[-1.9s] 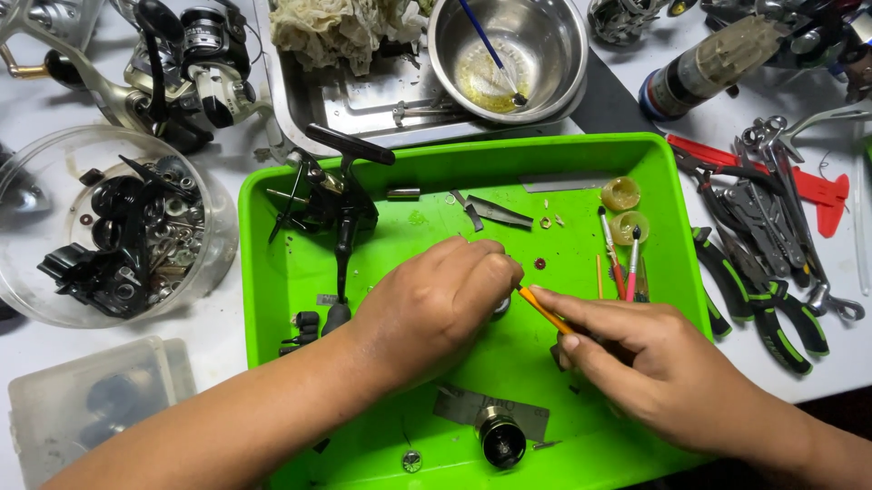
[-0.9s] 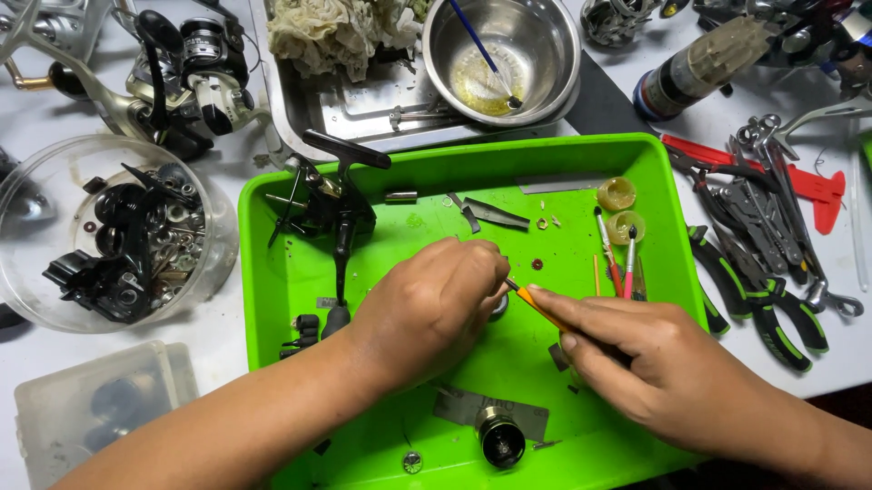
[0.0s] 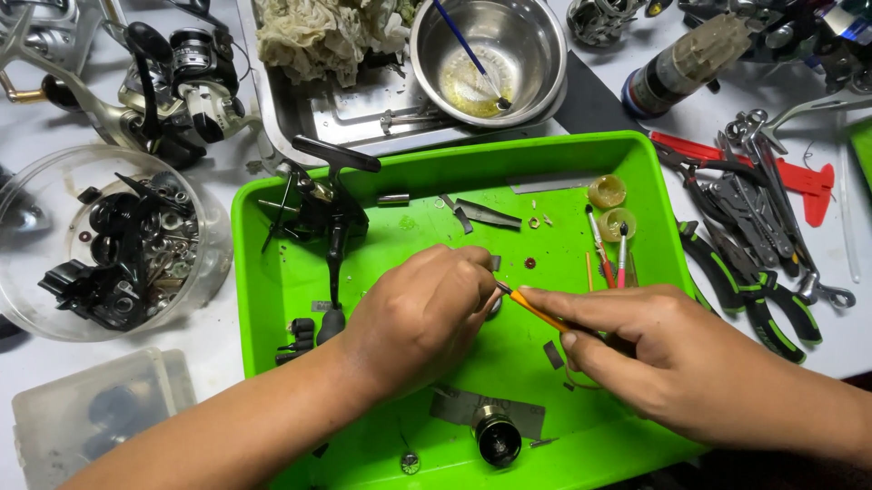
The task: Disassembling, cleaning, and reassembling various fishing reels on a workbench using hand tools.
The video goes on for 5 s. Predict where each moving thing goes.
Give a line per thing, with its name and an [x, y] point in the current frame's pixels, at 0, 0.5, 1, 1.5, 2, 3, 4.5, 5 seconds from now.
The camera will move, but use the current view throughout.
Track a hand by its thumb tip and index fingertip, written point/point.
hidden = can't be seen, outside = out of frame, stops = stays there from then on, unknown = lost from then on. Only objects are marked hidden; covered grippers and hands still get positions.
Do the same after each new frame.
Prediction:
orange-shaft screwdriver with yellow-white handle: [548, 316] [541, 310] [600, 289] [591, 303] [592, 299] [557, 355] [583, 377] [583, 377]
silver reel rotor with bail wire: hidden hidden [441, 260] [442, 259] [442, 257] [460, 259] [437, 255] [437, 255]
black screwdriver bit holder strip: [297, 339] [297, 339] [297, 339] [297, 339] [297, 339] hidden [297, 386] [295, 400]
left hand: [490, 289]/[480, 295] [484, 285]/[480, 293] [496, 264]/[444, 241] [494, 263]/[446, 240] [493, 262]/[449, 239] [493, 269]/[487, 241] [118, 161]/[73, 49] [146, 143]/[157, 68]
right hand: [571, 341]/[519, 293] [568, 342]/[516, 294] [601, 297]/[559, 246] [585, 303]/[549, 253] [584, 300]/[549, 249] [570, 357]/[564, 347] [298, 335]/[318, 331] [307, 365]/[316, 364]

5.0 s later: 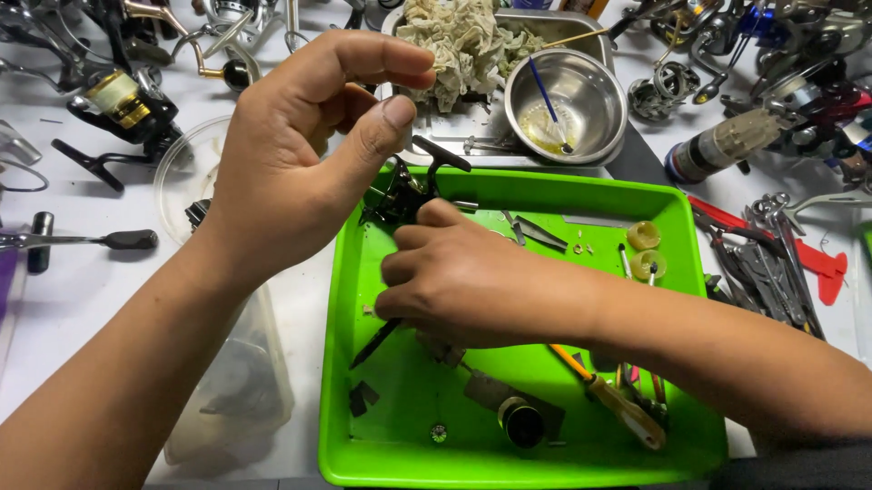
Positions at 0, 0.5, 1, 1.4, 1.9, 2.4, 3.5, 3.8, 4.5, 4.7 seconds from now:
black screwdriver bit holder strip: [376, 342] [559, 234] [541, 225] [536, 230] [541, 229] [553, 241] [363, 311] [355, 318] [360, 326] [362, 328]
gray folding multitool: [752, 272] [752, 272] [752, 272] [752, 272] [752, 272] [752, 272] [784, 281] [776, 284] outside outside
left hand: [405, 106]/[422, 65] [530, 219]/[546, 165] [529, 237]/[540, 208] [529, 242]/[543, 212] [522, 239]/[541, 213] [542, 246]/[560, 229] [365, 344]/[346, 316] [362, 326]/[339, 313] [507, 323]/[501, 294] [591, 385]/[605, 311]
right hand: [395, 314]/[402, 314] [568, 251]/[574, 231] [576, 240]/[576, 221] [567, 242]/[571, 223] [574, 240]/[573, 219] [576, 247]/[578, 229] [779, 303]/[787, 287] [761, 307]/[784, 284] outside outside

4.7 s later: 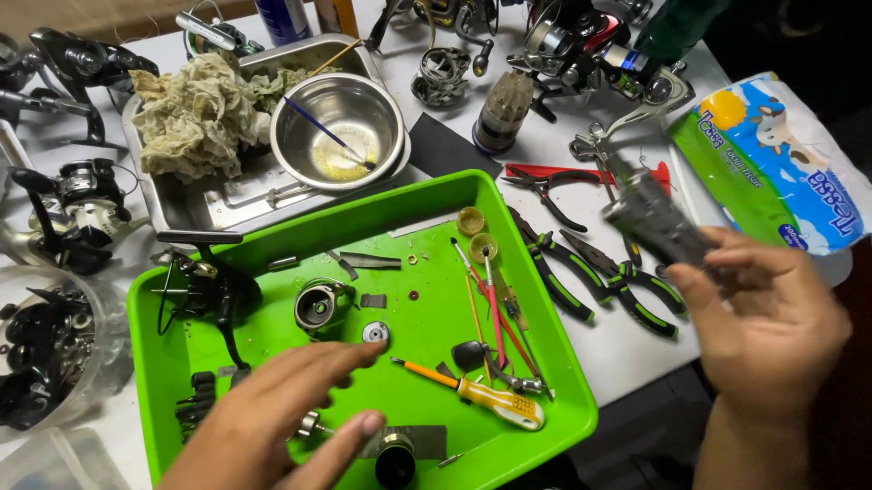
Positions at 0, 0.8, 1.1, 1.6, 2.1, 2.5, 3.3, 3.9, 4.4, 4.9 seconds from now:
black screwdriver bit holder strip: [199, 408] [199, 408] [199, 408] [199, 408] [199, 408] [199, 408] [199, 408] [138, 464] [134, 463] [118, 456]
gray folding multitool: [659, 223] [145, 363] [21, 341] [99, 318] [47, 333] [44, 337] [46, 334] [43, 338] [43, 339] [50, 347]
dark screwdriver bit: hidden hidden hidden [555, 175] hidden hidden [177, 388] hidden hidden [170, 378]
left hand: [380, 426]/[381, 341] [83, 374]/[137, 307] outside/[15, 296] [4, 312]/[57, 275] outside/[19, 296] outside outside outside outside outside/[10, 277]
right hand: [677, 268]/[719, 258] [557, 193]/[555, 196] [542, 189]/[548, 202] [568, 173]/[572, 161] [213, 370]/[198, 361] [177, 391]/[158, 390] [199, 387]/[197, 385] [226, 378]/[226, 382] [230, 369]/[216, 382] [219, 372]/[221, 376]

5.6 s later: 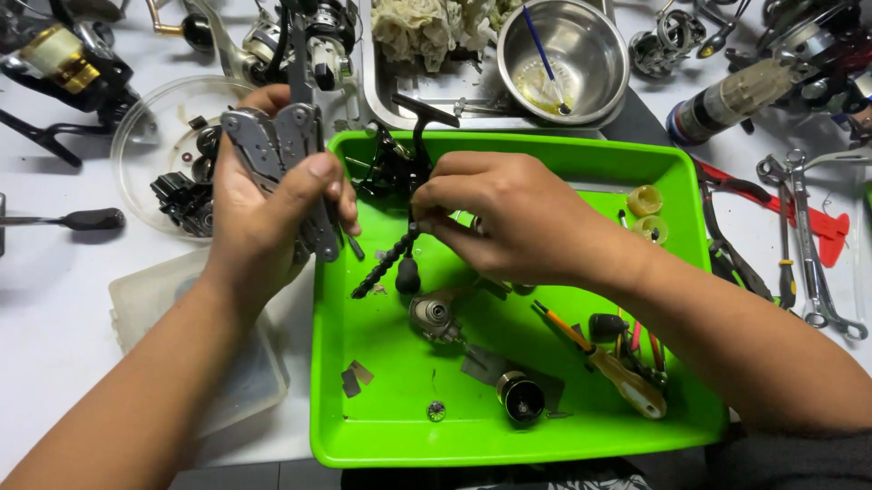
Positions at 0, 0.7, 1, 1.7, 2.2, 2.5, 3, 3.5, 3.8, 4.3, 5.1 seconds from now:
black screwdriver bit holder strip: [386, 263] [442, 202] [442, 209] [429, 204] [430, 226] [446, 240] [443, 234] [439, 238] [443, 242] [433, 238] [421, 238]
gray folding multitool: [290, 174] [351, 180] [355, 181] [369, 189] [369, 194] [367, 199] [361, 189] [366, 189] [367, 196] [350, 193] [341, 190]
dark screwdriver bit: [354, 246] hidden hidden hidden hidden hidden hidden hidden hidden [403, 206] [395, 200]
left hand: [329, 164]/[297, 102] [411, 217]/[367, 120] [416, 221]/[373, 128] [420, 231]/[387, 146] [421, 232]/[385, 162] [419, 240]/[384, 167] [421, 233]/[377, 155] [420, 217]/[379, 158] [417, 225]/[378, 164] [411, 226]/[362, 158] [408, 210]/[349, 150]
right hand: [423, 223]/[417, 216] [481, 194]/[483, 194] [479, 205]/[451, 174] [422, 211]/[424, 204] [424, 209]/[430, 213] [460, 154]/[464, 163] [422, 210]/[420, 209] [429, 201]/[428, 205] [431, 201]/[429, 208] [427, 200]/[420, 202] [416, 200]/[421, 202]

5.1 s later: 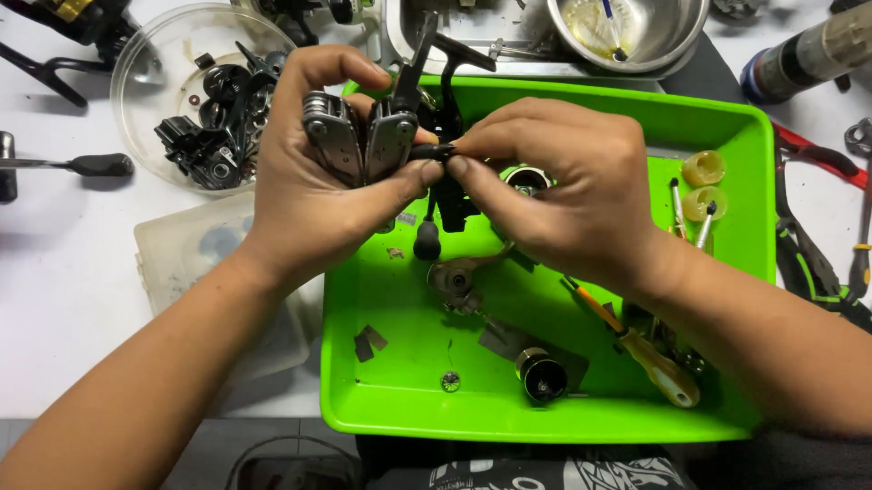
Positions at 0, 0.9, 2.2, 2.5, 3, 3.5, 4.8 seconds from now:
black screwdriver bit holder strip: [451, 197] [446, 193] hidden hidden [410, 273] stops
gray folding multitool: [362, 136] [335, 143] hidden hidden [801, 275] outside outside
dark screwdriver bit: [447, 150] [476, 148] hidden outside outside [780, 303] [627, 182]
left hand: [439, 164]/[373, 88] [423, 177]/[343, 87] [869, 171]/outside outside [780, 270]/outside [747, 146]/[825, 89] [542, 99]/[575, 52]
right hand: [449, 152]/[455, 156] [487, 139]/[498, 137] unknown

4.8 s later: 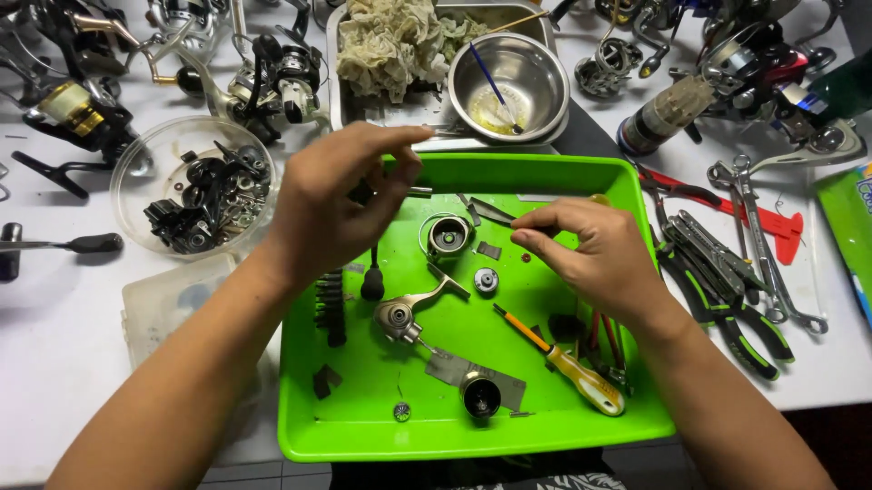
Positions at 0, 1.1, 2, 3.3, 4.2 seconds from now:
small silver socket tube: [420, 192] hidden hidden [488, 210] [489, 223]
left hand: [416, 170]/[423, 138] [428, 177]/[434, 186] [420, 186]/[421, 188] [475, 219]/[489, 204] [486, 237]/[484, 211]
right hand: [513, 240]/[514, 230] [540, 212]/[534, 197] [552, 205]/[546, 190] [536, 222]/[531, 210] [524, 240]/[529, 236]

